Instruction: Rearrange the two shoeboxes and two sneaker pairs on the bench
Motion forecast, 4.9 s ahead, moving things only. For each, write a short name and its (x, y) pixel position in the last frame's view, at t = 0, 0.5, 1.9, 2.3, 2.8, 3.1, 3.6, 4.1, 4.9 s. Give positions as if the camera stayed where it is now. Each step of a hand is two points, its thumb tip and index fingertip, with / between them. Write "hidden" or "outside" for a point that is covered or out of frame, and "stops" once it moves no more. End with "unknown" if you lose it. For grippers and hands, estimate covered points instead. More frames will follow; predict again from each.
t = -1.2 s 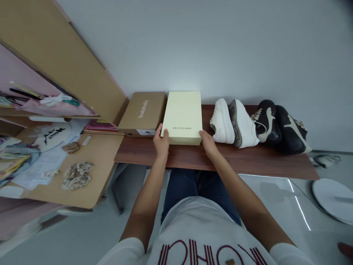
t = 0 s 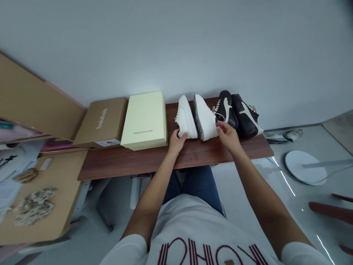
white sneaker: (186, 119) (186, 118) (175, 115) (174, 115) (175, 118) stops
white sneaker: (205, 119) (205, 119) (194, 115) stops
black sneaker with cream stripe: (225, 110) (225, 110) (225, 110) (225, 110) (225, 110) (225, 110) (225, 111) (219, 110) (214, 110)
black sneaker with cream stripe: (246, 117) (246, 117) (246, 117) (246, 117) (246, 117) (246, 117) (245, 116) (244, 111) (233, 109)
left hand: (188, 133)/(182, 129) (189, 131)/(186, 130) (184, 129)/(183, 126) (182, 129)/(182, 126) (188, 125)/(185, 119) (212, 126)/(208, 119) (229, 131)/(222, 127) (230, 125)/(227, 121) (223, 128)/(224, 123)
right hand: (216, 127)/(216, 123) (206, 134)/(207, 131) (192, 129)/(195, 126) (190, 130)/(193, 126) (195, 123)/(196, 119) (217, 117)/(218, 114) (248, 129)/(256, 123) (239, 132)/(247, 127) (231, 129)/(233, 121)

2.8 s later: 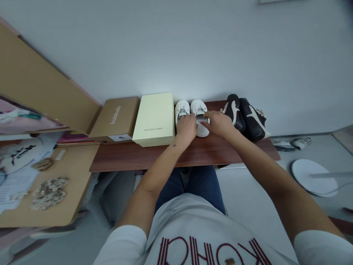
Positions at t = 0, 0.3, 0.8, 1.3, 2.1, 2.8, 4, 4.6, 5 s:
black sneaker with cream stripe: (233, 112) (233, 112) (234, 114) (228, 112) (223, 112) (221, 110) (221, 113) (223, 109) (230, 115)
black sneaker with cream stripe: (253, 120) (253, 120) (255, 120) (254, 115) (241, 112) (240, 111) (240, 113) (248, 110) (249, 115)
left hand: (196, 125)/(193, 119) (219, 126)/(216, 120) (236, 133)/(229, 128) (237, 127)/(234, 123) (230, 129)/(231, 125) (230, 126)/(231, 122) (183, 199)/(186, 193) (232, 123)/(230, 121) (226, 139)/(222, 129)
right hand: (203, 123)/(204, 119) (225, 118)/(226, 116) (255, 131)/(263, 126) (246, 134)/(254, 130) (237, 131)/(240, 123) (236, 130)/(238, 122) (213, 193)/(208, 187) (251, 119)/(257, 119) unknown

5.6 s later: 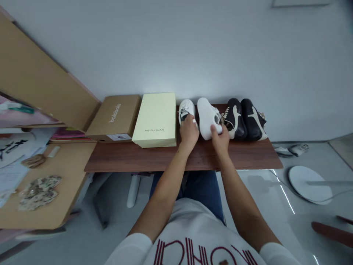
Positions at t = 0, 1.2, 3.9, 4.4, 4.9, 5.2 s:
brown cardboard shoebox: (115, 117) (115, 117) (123, 115) (112, 124) (121, 120) (121, 118)
white sneaker: (187, 115) (192, 122) stops
white sneaker: (208, 119) (215, 127) stops
left hand: (194, 125)/(193, 120) (146, 147)/(128, 135) (106, 133)/(111, 121) (99, 143)/(94, 134) (96, 134)/(101, 133) (96, 133)/(99, 131)
right hand: (213, 127)/(214, 125) (174, 141)/(174, 136) (128, 143)/(137, 133) (134, 149)/(138, 146) (125, 146)/(134, 131) (159, 143)/(160, 128)

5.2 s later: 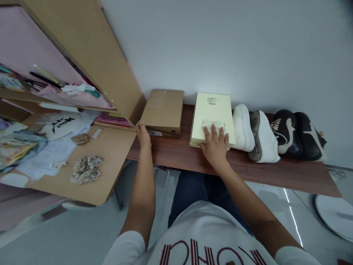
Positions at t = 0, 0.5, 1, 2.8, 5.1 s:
brown cardboard shoebox: (163, 112) (162, 113) (164, 113) (149, 104) (157, 112)
left hand: (141, 123)/(142, 121) (130, 122)/(132, 118) (136, 117)/(141, 114) (118, 113)/(127, 106) (135, 117)/(133, 115)
right hand: (202, 144)/(206, 128) (173, 126)/(181, 113) (172, 119)/(183, 109) (164, 123)/(172, 117) (170, 124)/(168, 124)

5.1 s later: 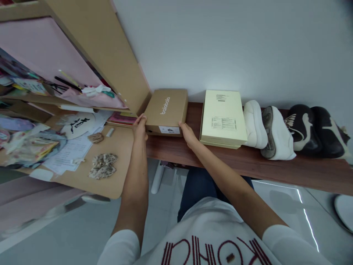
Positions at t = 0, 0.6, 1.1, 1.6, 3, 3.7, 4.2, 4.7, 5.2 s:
pale yellow shoebox: (223, 119) (223, 119) (223, 119) (221, 118) (208, 110) (217, 110) (206, 115) (204, 117) (203, 116)
left hand: (145, 116)/(144, 114) (148, 115)/(143, 111) (201, 116)/(199, 112) unknown
right hand: (179, 122)/(177, 122) (182, 119)/(181, 117) (237, 115)/(239, 107) (233, 125)/(240, 116) (217, 119)/(219, 107) (240, 125)/(235, 114) unknown

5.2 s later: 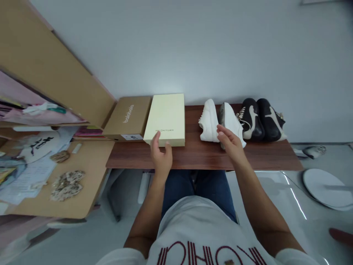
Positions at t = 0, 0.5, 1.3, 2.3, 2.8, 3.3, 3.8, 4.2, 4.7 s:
white sneaker: (209, 122) (209, 122) (206, 118) (195, 116) (196, 116) (196, 119) stops
white sneaker: (232, 124) (231, 128) (227, 119) (213, 118) stops
black sneaker with cream stripe: (250, 120) (250, 120) (250, 120) (250, 120) (250, 120) (250, 120) (250, 117) (246, 117) (244, 113)
black sneaker with cream stripe: (271, 120) (271, 120) (271, 120) (271, 120) (271, 120) (271, 120) (270, 120) (274, 116) (263, 114)
left hand: (168, 142)/(160, 132) (207, 143)/(199, 134) (211, 134)/(206, 128) (202, 132)/(201, 129) (205, 129)/(203, 123) (243, 135)/(240, 128) (251, 139)/(246, 135) (255, 136)/(251, 133) (252, 134)/(250, 129)
right hand: (218, 134)/(216, 127) (242, 145)/(243, 139) (227, 137)/(231, 130) (210, 133)/(212, 129) (213, 131)/(214, 126) (257, 128)/(255, 125) (268, 135)/(274, 131) (267, 134)/(272, 130) (261, 133)/(263, 127)

